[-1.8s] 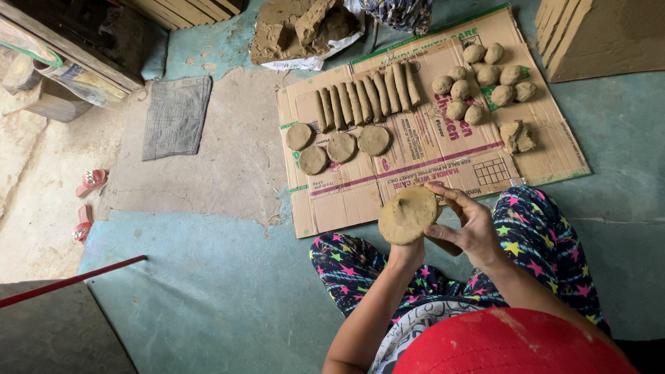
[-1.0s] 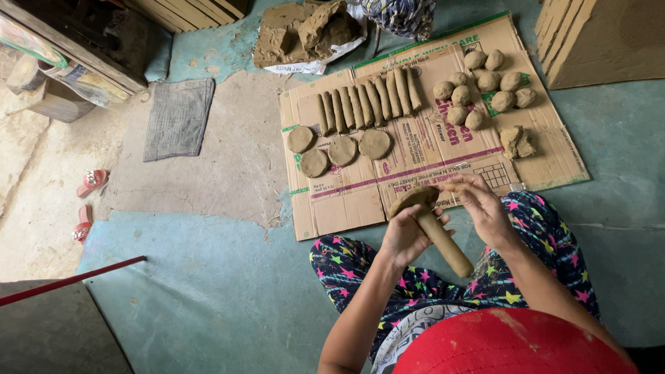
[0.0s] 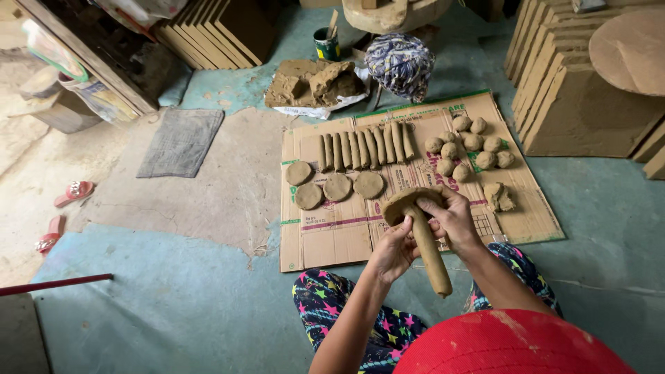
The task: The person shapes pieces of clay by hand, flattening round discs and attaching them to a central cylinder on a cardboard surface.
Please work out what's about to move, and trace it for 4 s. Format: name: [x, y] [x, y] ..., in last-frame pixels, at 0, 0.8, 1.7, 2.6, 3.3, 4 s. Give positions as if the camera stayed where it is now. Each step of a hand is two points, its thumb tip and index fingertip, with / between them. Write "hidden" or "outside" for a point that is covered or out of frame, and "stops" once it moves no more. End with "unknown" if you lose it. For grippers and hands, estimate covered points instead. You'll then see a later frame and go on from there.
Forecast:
mushroom-shaped clay disc on a cylinder: [424, 232] [426, 233] [424, 243] [423, 248] [422, 249] [401, 241]
left hand: [407, 215]/[432, 221] [411, 216]/[429, 215] [408, 227]/[432, 231] [402, 230]/[431, 235] [405, 233]/[434, 238] [385, 226]/[410, 230]
right hand: [422, 200]/[421, 195] [421, 207]/[421, 195] [427, 220]/[429, 188] [421, 223]/[424, 202] [436, 209]/[432, 198] [486, 190]/[487, 185]

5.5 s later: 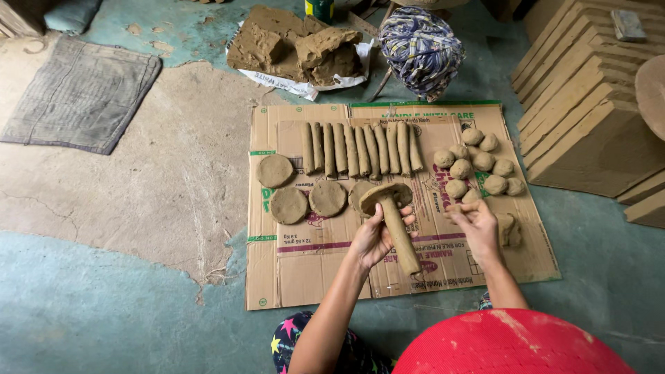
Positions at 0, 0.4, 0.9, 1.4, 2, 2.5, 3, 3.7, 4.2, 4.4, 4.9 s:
mushroom-shaped clay disc on a cylinder: [395, 220] [398, 223] [404, 228] stops
small pinch of clay: [454, 209] [440, 210] [424, 208] [412, 204] hidden hidden hidden hidden hidden hidden hidden
left hand: [375, 203]/[401, 203] [380, 206]/[404, 205] [389, 210]/[412, 214] [395, 213]/[419, 219] [397, 214]/[422, 218] [395, 213]/[421, 219] [399, 215]/[423, 223] [398, 214]/[426, 220] [395, 214]/[425, 215] [395, 213]/[422, 222] [393, 212]/[418, 225]
right hand: [453, 212]/[459, 205] [437, 213]/[434, 210] [427, 212]/[429, 201] [418, 206]/[431, 189] [418, 208]/[419, 188] [423, 213]/[421, 185] [418, 211]/[405, 189] [424, 202]/[423, 186] [429, 203]/[431, 184] [423, 207]/[420, 201] [420, 209]/[417, 195]

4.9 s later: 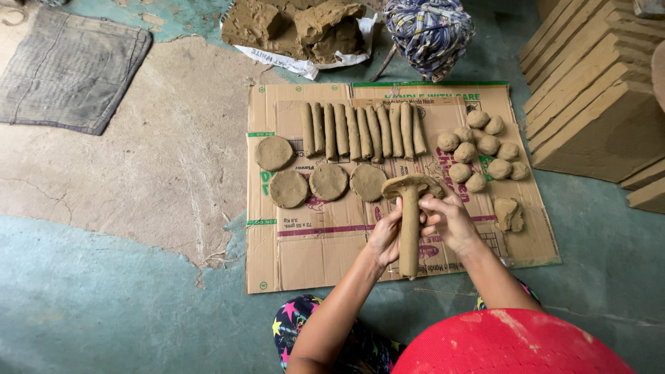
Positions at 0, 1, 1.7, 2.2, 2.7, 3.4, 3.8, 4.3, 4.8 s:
left hand: [396, 198]/[421, 211] [396, 196]/[426, 202] [404, 199]/[427, 205] [401, 198]/[426, 203] [400, 197]/[424, 203] [400, 198]/[422, 202] [399, 199]/[420, 203] [396, 198]/[418, 202] [399, 199]/[411, 202]
right hand: [424, 195]/[421, 181] [419, 189]/[420, 162] [414, 191]/[413, 180] [417, 187]/[414, 176] [413, 187]/[411, 177] [416, 191]/[412, 166] [421, 190]/[416, 171] [422, 180]/[419, 163] [418, 189]/[421, 168]

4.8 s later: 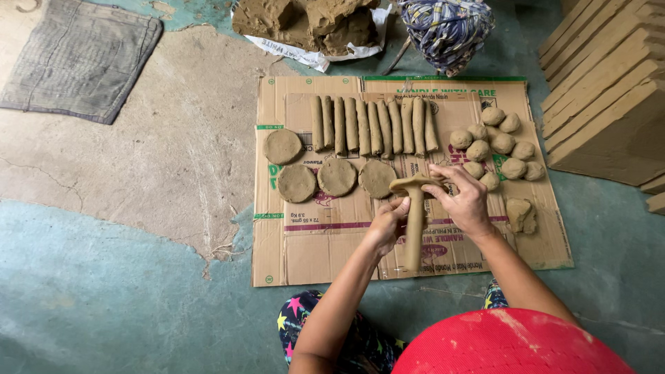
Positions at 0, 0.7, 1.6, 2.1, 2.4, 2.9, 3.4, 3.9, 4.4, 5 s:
left hand: [407, 197]/[420, 200] [412, 199]/[433, 208] [415, 204]/[435, 209] [412, 200]/[432, 205] [413, 200]/[435, 206] [413, 200]/[436, 207] [414, 200]/[437, 207] [410, 197]/[437, 203] [409, 198]/[434, 205] [408, 197]/[436, 200]
right hand: [427, 187]/[431, 166] [450, 182]/[443, 169] [434, 193]/[438, 179] [433, 194]/[435, 172] [444, 175]/[436, 181] [431, 186]/[434, 180] [436, 184]/[433, 177] [440, 181]/[432, 171] [431, 191]/[434, 175] [442, 184]/[435, 174]

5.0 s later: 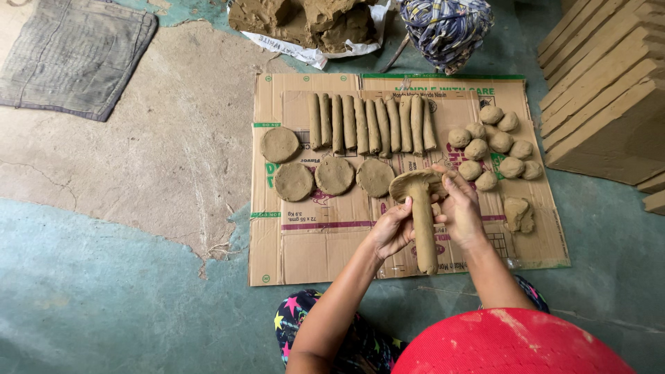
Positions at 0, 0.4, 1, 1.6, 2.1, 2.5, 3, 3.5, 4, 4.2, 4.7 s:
left hand: [407, 195]/[435, 198] [407, 196]/[433, 201] [407, 198]/[429, 201] [407, 197]/[430, 201] [407, 197]/[430, 201] [409, 199]/[430, 202] [408, 200]/[433, 206] [407, 201]/[432, 205] [410, 204]/[428, 208] [409, 204]/[428, 207] [417, 228]/[405, 199]
right hand: [442, 182]/[435, 172] [433, 182]/[435, 177] [443, 184]/[438, 171] [436, 184]/[437, 174] [429, 182]/[437, 174] [428, 193]/[435, 172] [439, 187]/[447, 167] [439, 190]/[448, 174] [426, 184]/[432, 172] [440, 182]/[431, 176] [467, 192]/[464, 181]

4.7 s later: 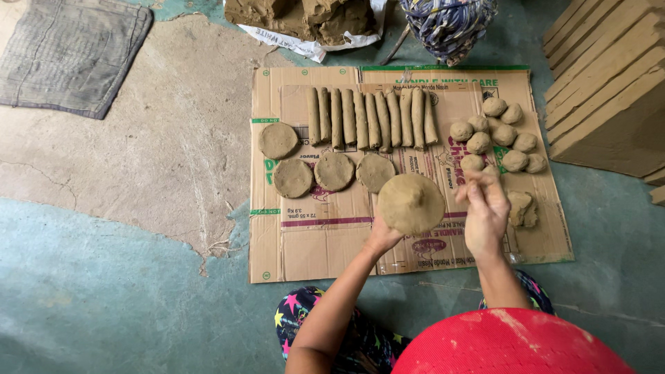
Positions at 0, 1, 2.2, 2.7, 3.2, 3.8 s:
mushroom-shaped clay disc on a cylinder: [410, 205] [401, 217] [400, 208] [399, 214] [402, 222] [403, 230]
left hand: [419, 221]/[406, 192] [409, 225]/[405, 202] [409, 208]/[404, 201] [406, 218]/[404, 206] [411, 231]/[408, 213] [415, 243]/[417, 219]
right hand: [469, 184]/[466, 172] [405, 220]/[405, 204] [399, 211]/[406, 195] [398, 225]/[405, 196] [400, 237]/[402, 214] [405, 250]/[396, 213]

